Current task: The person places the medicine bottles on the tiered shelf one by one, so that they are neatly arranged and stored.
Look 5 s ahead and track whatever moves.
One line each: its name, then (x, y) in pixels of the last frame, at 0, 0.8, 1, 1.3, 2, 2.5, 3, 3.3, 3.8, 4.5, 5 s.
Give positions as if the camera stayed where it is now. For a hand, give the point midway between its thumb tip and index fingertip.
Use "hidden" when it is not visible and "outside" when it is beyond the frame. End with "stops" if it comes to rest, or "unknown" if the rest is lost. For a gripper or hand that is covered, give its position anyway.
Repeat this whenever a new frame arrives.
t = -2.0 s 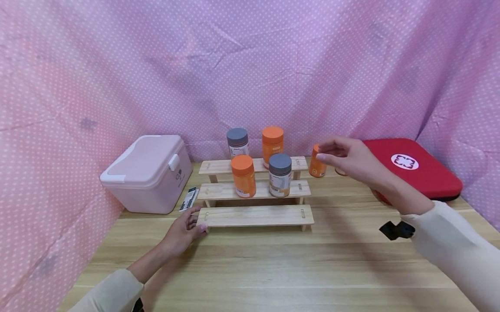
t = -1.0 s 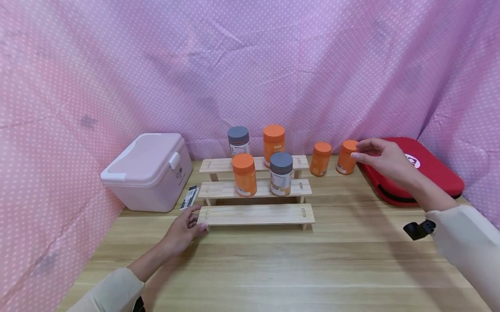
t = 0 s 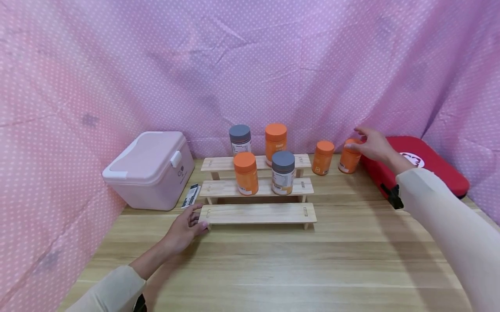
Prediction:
orange medicine bottle: (350, 156) (350, 156) (350, 156) (352, 156) (360, 167) (349, 180) (306, 194) (269, 200) (249, 203) stops
right hand: (351, 137) (349, 142) (349, 142) (349, 143) (363, 156) (354, 170) (305, 186) (263, 196) (236, 199) stops

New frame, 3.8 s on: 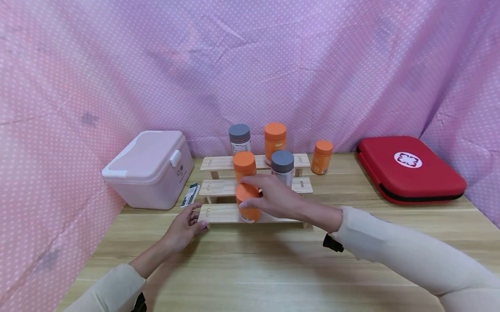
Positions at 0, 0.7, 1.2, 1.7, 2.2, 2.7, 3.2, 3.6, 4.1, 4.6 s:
right hand: (236, 198) (236, 196) (236, 196) (252, 193) (285, 196) (316, 188) (334, 157) (329, 142) (321, 145) (319, 148)

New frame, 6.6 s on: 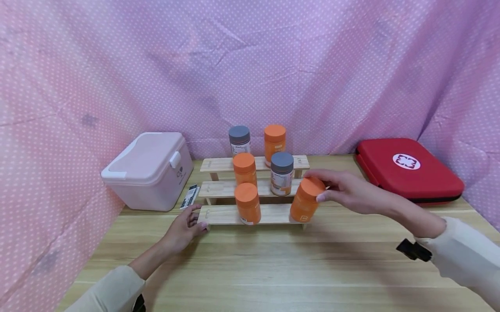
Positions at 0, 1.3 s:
orange medicine bottle: (307, 199) (284, 202)
right hand: (307, 190) (278, 196)

